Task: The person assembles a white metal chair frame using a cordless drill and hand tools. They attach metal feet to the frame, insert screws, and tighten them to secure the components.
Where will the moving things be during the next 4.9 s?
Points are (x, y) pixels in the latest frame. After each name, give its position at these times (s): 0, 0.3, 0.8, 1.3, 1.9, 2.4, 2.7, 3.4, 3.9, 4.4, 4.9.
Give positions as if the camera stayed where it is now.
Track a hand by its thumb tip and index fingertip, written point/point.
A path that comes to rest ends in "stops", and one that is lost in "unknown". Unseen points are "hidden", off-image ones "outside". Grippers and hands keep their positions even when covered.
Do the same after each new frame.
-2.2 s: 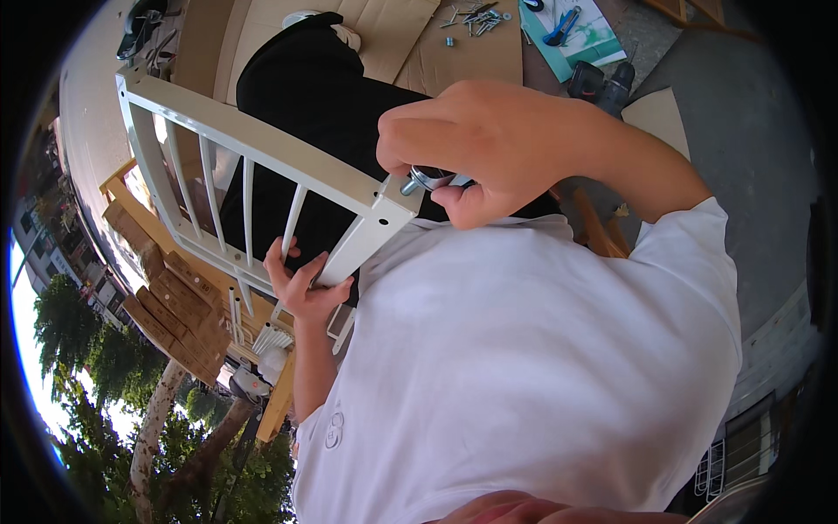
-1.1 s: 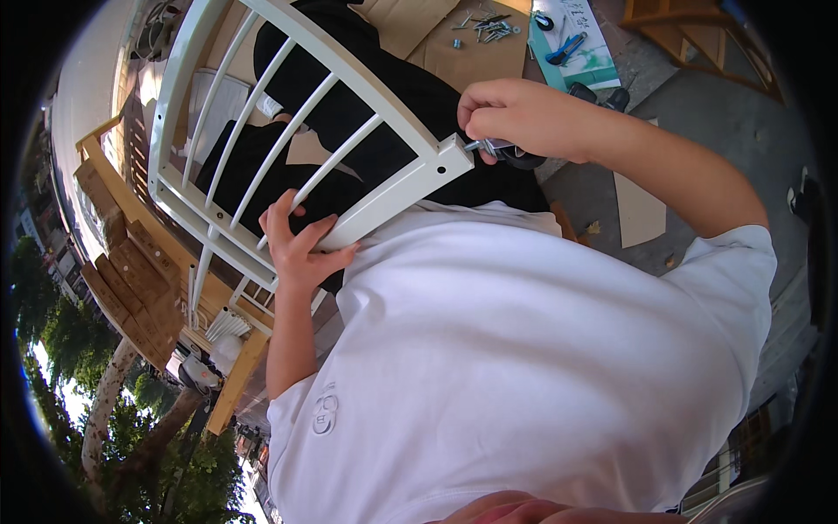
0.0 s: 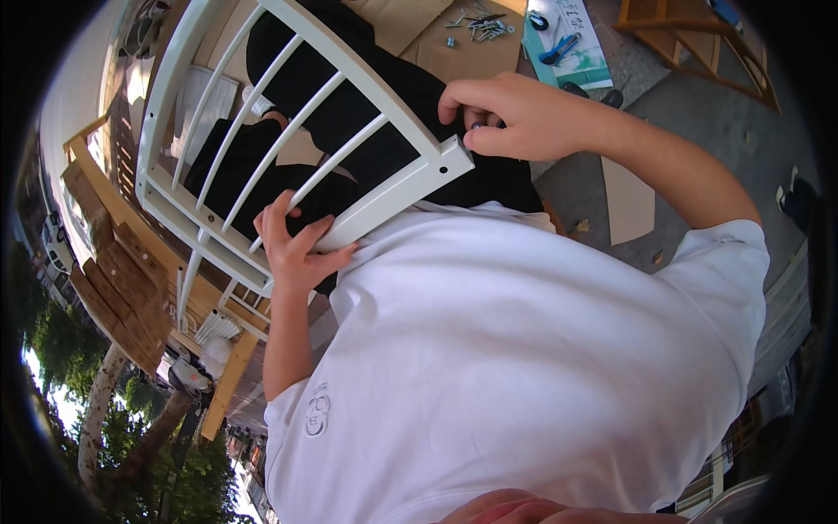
white metal slatted frame: (281, 144) (281, 140) (281, 142) (287, 150) (285, 145) (287, 148) (276, 150) (222, 204) (230, 183) (246, 180) (250, 181)
black caster wheel with threaded stem: (482, 126) (478, 126) (476, 129) (513, 160) (504, 135) (501, 143) (504, 167) (523, 137) (519, 210) (536, 196) (523, 214)
left hand: (347, 248)/(326, 219) (349, 246)/(324, 218) (350, 247)/(326, 218) (353, 252)/(333, 226) (350, 251)/(328, 220) (356, 251)/(331, 223) (346, 257)/(319, 231) (324, 294)/(290, 258) (329, 289)/(294, 257) stops
right hand: (474, 144)/(458, 123) (480, 139)/(459, 126) (477, 138)/(457, 130) (473, 146)/(470, 155) (496, 158)/(458, 126) (496, 156)/(456, 127) (485, 159)/(468, 139) (518, 172)/(487, 119) (503, 253)/(473, 207) (517, 244)/(485, 192) (508, 250)/(468, 215)

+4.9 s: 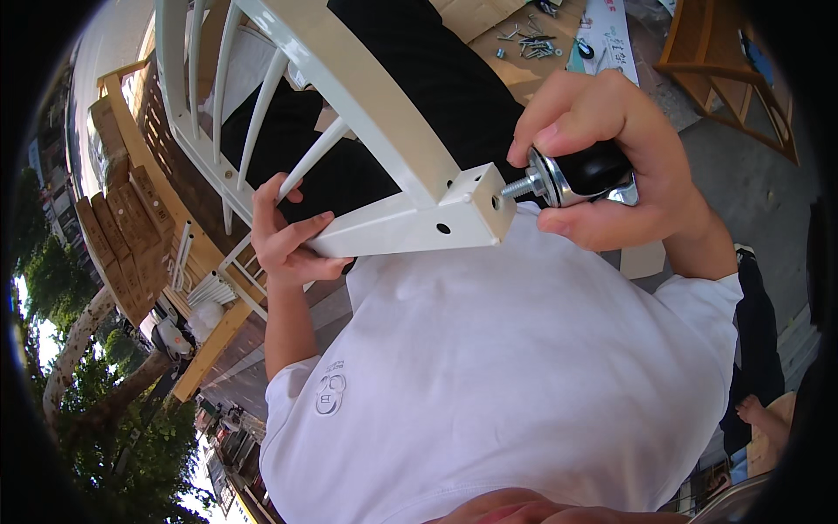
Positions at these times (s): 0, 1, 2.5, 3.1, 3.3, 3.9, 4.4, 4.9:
white metal slatted frame: (295, 126) (336, 97) (336, 110) (323, 98) stops
black caster wheel with threaded stem: (579, 174) (569, 153) (549, 125) (563, 126) (567, 127) stops
left hand: (353, 253)/(323, 210) (374, 233)/(350, 196) (391, 213)/(381, 183) (412, 200)/(400, 173) stops
right hand: (553, 218)/(538, 154) (546, 183)/(551, 154) (539, 144)/(535, 126) (554, 127)/(546, 104) (551, 116)/(548, 106) (552, 117)/(542, 108) (560, 122)/(540, 101) (558, 118)/(539, 101)

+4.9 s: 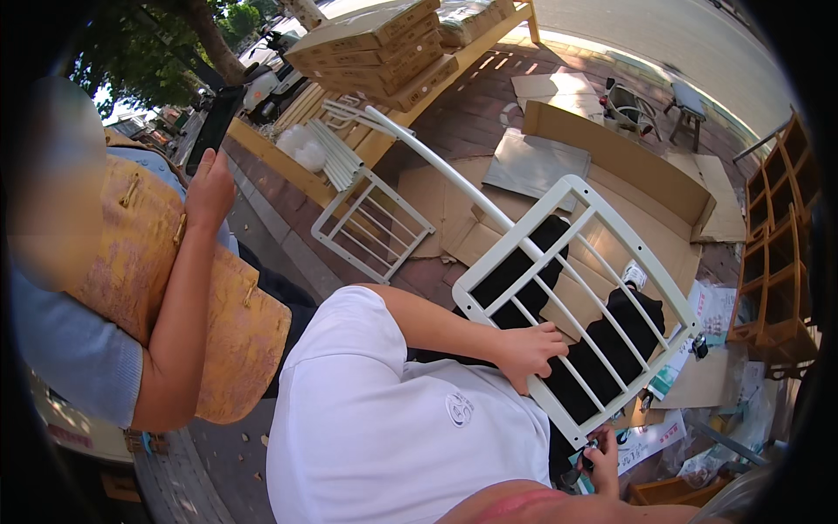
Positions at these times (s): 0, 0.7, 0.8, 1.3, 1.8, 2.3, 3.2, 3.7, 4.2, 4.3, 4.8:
right hand: (588, 450)/(593, 435) (585, 451)/(590, 437) (584, 451)/(591, 436) (586, 450)/(593, 431) (588, 447)/(589, 437) (589, 448)/(587, 437) (580, 451)/(584, 447) (582, 450)/(589, 444) (583, 447)/(584, 442) (589, 445)/(578, 449) (583, 454)/(592, 444)

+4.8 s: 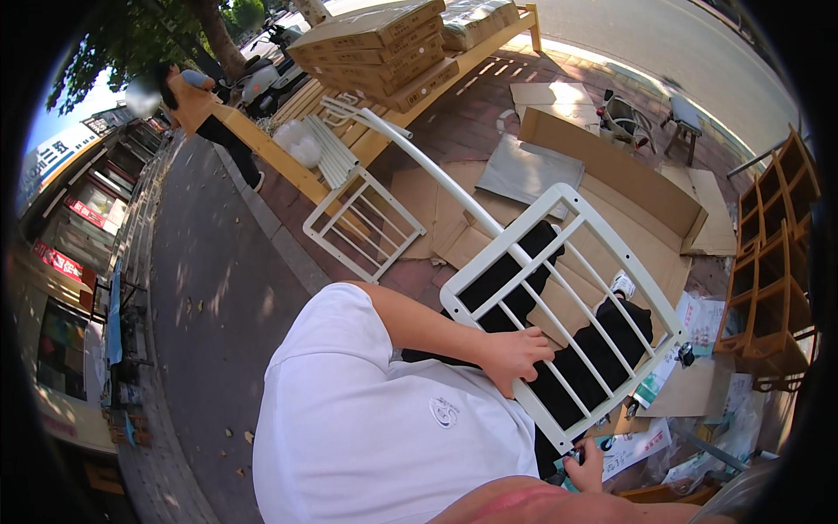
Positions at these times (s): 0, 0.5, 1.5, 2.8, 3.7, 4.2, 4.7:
white metal slatted frame: (564, 313) (564, 314) (562, 313) (569, 335) (592, 375) (585, 371) (568, 360)
black caster wheel with threaded stem: (572, 458) (571, 464) (573, 462) (577, 465) (592, 482) (605, 497) (572, 495)
left hand: (505, 391)/(522, 379) (504, 390)/(519, 379) (504, 393)/(522, 381) (511, 396)/(534, 390) (524, 454)/(540, 409) (526, 444)/(543, 410) (511, 439)/(526, 411)
right hand: (567, 459)/(577, 450) (578, 449)/(564, 453) (576, 458)/(571, 449) (554, 453)/(565, 440) (587, 476)/(585, 490) (575, 481)/(595, 471) (563, 469)/(549, 470)

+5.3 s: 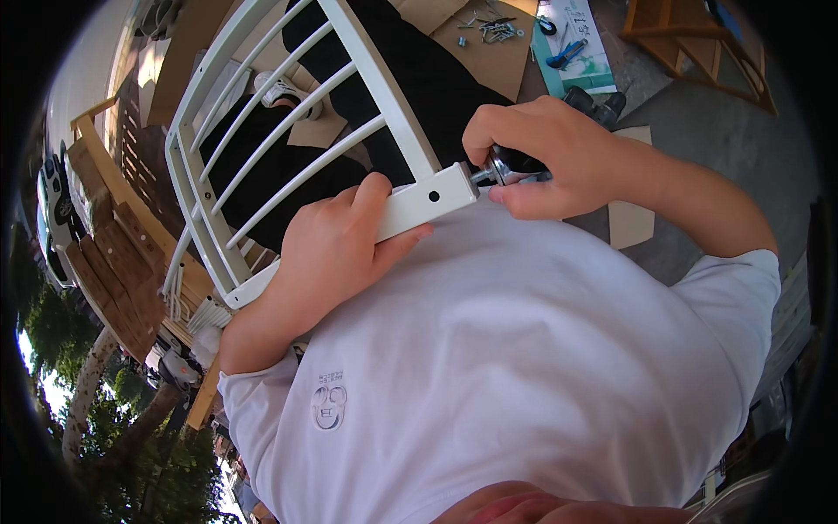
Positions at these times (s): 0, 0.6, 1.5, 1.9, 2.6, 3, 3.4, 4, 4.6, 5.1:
white metal slatted frame: (291, 141) (302, 134) (259, 130) (249, 113) (266, 98) (273, 109) (247, 90) (243, 113) (269, 108) (281, 96)
black caster wheel with threaded stem: (513, 166) (537, 182) (558, 117) (508, 99) (497, 63) stops
long brass-colored bolt: hidden hidden hidden hidden hidden (465, 9) (492, 48) (446, 85) (459, 94) (464, 86)
left hand: (419, 237)/(377, 203) (423, 232)/(386, 202) (417, 246)/(355, 191) (388, 181)/(356, 151) (416, 161)/(382, 142) (417, 163)/(385, 141) (408, 150)/(371, 115) (406, 174)/(368, 139) (416, 161)/(382, 134) (430, 141)/(407, 107)
right hand: (507, 195)/(485, 160) (493, 178)/(487, 177) (549, 125)/(528, 96) (499, 94)/(503, 89) (480, 22)/(480, 19) (461, 13)/(457, 7) (495, 50)/(488, 32) (447, 92)/(456, 64) (456, 82)/(487, 88) (467, 74)/(480, 87)

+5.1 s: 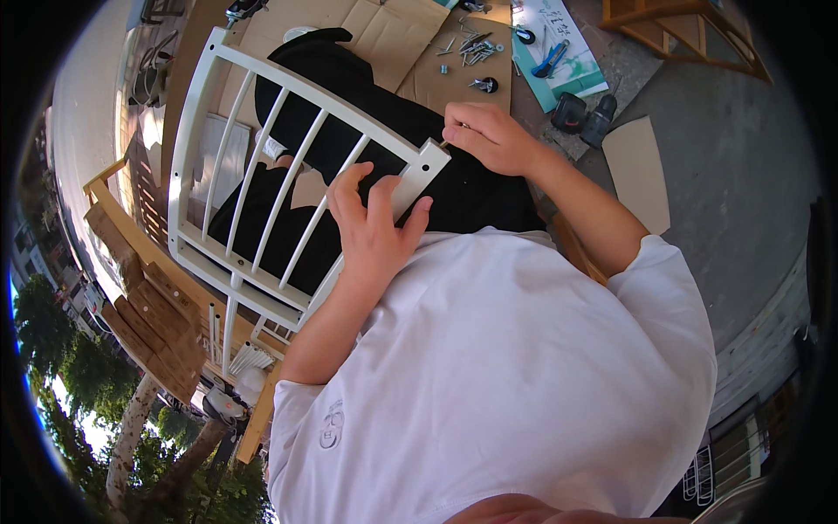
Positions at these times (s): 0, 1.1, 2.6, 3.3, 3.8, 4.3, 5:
white metal slatted frame: (281, 186) (292, 177) (307, 180) (305, 185) (307, 183) (299, 205) (302, 202)
long brass-colored bolt: (445, 143) (444, 145) (457, 159) (461, 159) (462, 163) (465, 199) (474, 192)
dark gray cordless drill: (587, 119) (588, 114) (559, 89) (558, 92) (558, 94) (558, 111) (578, 118)
left hand: (423, 201)/(396, 177) (443, 153)/(445, 138) (457, 166)/(455, 156) (459, 164)/(458, 156) (460, 168)/(459, 158) (427, 248)/(389, 221) (449, 240)/(409, 225)
right hand: (445, 132)/(461, 138) (567, 110)/(581, 104) (580, 119)/(546, 121) (585, 125)/(549, 126) (574, 124)/(551, 115) (575, 137)/(548, 125) (593, 146)/(570, 131)

